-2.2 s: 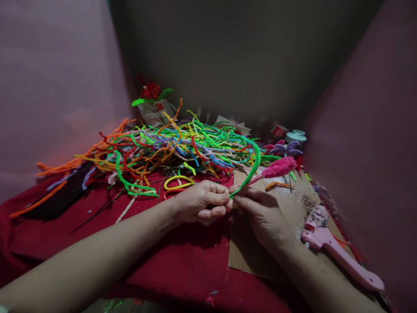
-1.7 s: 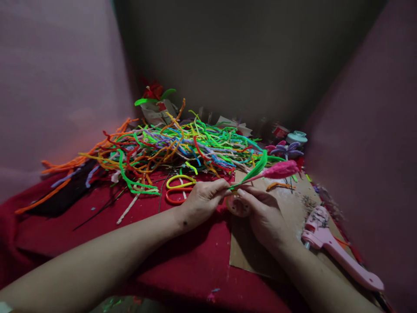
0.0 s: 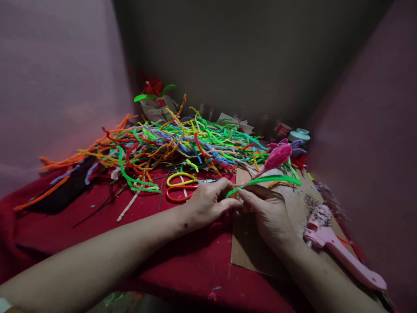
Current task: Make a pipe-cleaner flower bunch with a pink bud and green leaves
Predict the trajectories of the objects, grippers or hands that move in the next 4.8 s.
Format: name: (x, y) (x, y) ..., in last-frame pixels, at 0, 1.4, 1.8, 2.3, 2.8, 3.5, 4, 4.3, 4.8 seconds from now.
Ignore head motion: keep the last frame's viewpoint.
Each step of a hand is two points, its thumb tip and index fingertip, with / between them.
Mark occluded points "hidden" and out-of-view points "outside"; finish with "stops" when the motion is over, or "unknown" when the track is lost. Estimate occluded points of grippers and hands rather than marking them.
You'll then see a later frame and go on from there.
left hand: (238, 200)/(235, 197) (236, 195)/(231, 205) (231, 191)/(227, 200) (235, 192)/(232, 203) (237, 193)/(234, 201) (235, 193)/(235, 204) (229, 193)/(227, 200) (231, 191)/(229, 199) (234, 192)/(232, 200)
right hand: (239, 190)/(238, 196) (239, 192)/(237, 193) (240, 187)/(234, 193) (238, 192)/(240, 188) (239, 191)/(238, 194) (237, 194)/(237, 197) (237, 190)/(239, 199) (236, 190)/(237, 193) (238, 190)/(238, 188)

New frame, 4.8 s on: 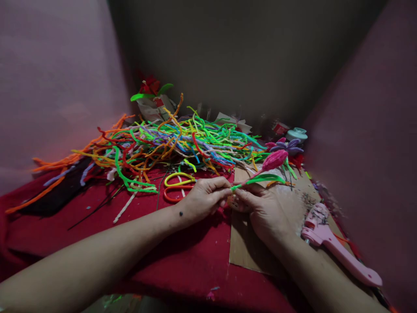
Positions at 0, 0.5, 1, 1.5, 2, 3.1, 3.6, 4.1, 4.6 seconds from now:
right hand: (236, 190)/(236, 187) (236, 192)/(237, 196) (238, 191)/(237, 198) (237, 193)/(233, 192) (236, 190)/(234, 197) (239, 189)/(236, 189) (235, 191)/(229, 190) (240, 186)/(237, 191) (240, 185)/(240, 192)

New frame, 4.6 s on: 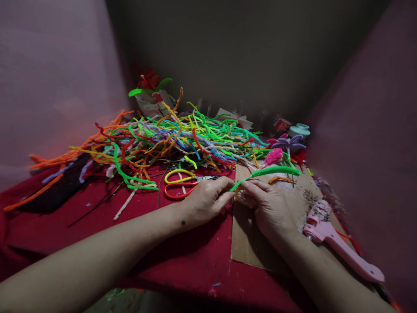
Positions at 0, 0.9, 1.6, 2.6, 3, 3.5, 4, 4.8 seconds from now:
pink pipe-cleaner bud with green leaf and stem: (259, 171) (262, 172) (265, 173) (271, 175) (270, 172) (268, 174) (265, 173) (260, 171)
right hand: (242, 182)/(242, 189) (239, 184)/(237, 188) (239, 186)/(238, 188) (239, 188)/(238, 182) (238, 189)/(239, 181) (238, 187)/(238, 191) (236, 188)/(233, 187) (238, 194)/(239, 198)

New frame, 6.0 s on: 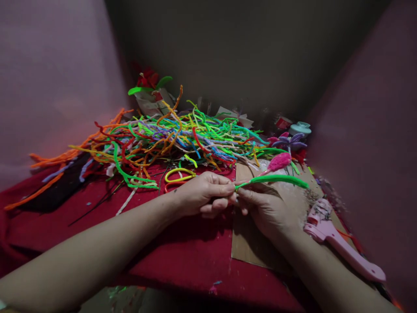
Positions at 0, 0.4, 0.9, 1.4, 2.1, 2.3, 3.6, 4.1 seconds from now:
pink pipe-cleaner bud with green leaf and stem: (264, 176) (267, 176) (266, 170) (262, 168) (260, 168) (260, 169) (256, 172) (256, 171)
left hand: (237, 187)/(233, 201) (231, 195)/(231, 191) (232, 190)/(230, 197) (237, 190)/(234, 198) (232, 193)/(230, 197) (235, 190)/(235, 196) (234, 184)/(235, 198) (235, 200)/(238, 200)
right hand: (237, 190)/(238, 193) (238, 184)/(236, 191) (238, 185)/(234, 190) (237, 189)/(232, 181) (238, 185)/(238, 196) (238, 186)/(235, 191) (239, 184)/(240, 191) (240, 183)/(243, 193)

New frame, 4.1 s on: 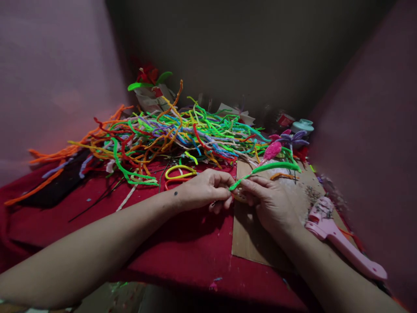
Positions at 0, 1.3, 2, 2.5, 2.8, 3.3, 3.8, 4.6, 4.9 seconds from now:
pink pipe-cleaner bud with green leaf and stem: (258, 168) (263, 167) (269, 169) (269, 164) (266, 162) (266, 163) (264, 160) (251, 166) (240, 171)
small round thread spool with holes: (241, 195) (241, 194) (238, 195) (239, 192) (237, 192) (239, 194) (237, 192) (232, 204) (230, 209)
left hand: (236, 197)/(239, 198) (236, 185)/(234, 195) (236, 189)/(236, 196) (236, 190)/(236, 194) (236, 186)/(236, 195) (237, 185)/(235, 194) (236, 185)/(236, 194) (240, 179)/(234, 179) (246, 192)/(233, 193)
right hand: (241, 181)/(244, 191) (242, 181)/(239, 186) (239, 188)/(236, 190) (239, 182)/(237, 187) (239, 183)/(235, 184) (238, 183)/(237, 178) (239, 184)/(236, 187) (236, 187)/(237, 196) (228, 199)/(228, 208)

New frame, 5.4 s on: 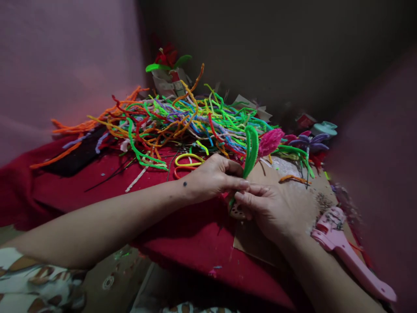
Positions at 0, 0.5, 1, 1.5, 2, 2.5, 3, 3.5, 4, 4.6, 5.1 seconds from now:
pink pipe-cleaner bud with green leaf and stem: (250, 165) (246, 167) (242, 169) (248, 167) (245, 164) (242, 168) (247, 164) (245, 163) (244, 164) (246, 166) (248, 164)
small round thread spool with holes: (238, 209) (237, 209) (239, 210) (247, 204) (244, 207) (241, 209) (241, 209) (243, 206) (238, 207) (242, 209) (243, 204)
left hand: (251, 187)/(240, 190) (251, 183)/(244, 189) (249, 180)/(256, 173) (253, 178)/(246, 174) (249, 182)/(240, 183) (250, 178)/(243, 184) (245, 177)/(250, 168) (253, 179)/(236, 185) (252, 177)/(238, 191) (249, 173)/(248, 187) (251, 184)/(239, 183)
right hand: (234, 194)/(233, 199) (238, 195)/(231, 200) (239, 194)/(231, 197) (242, 188)/(239, 192) (239, 189)/(240, 202) (238, 190)/(231, 200) (237, 189)/(230, 193) (241, 187)/(241, 207) (239, 190)/(227, 201) (239, 192)/(230, 198) (241, 188)/(246, 206)

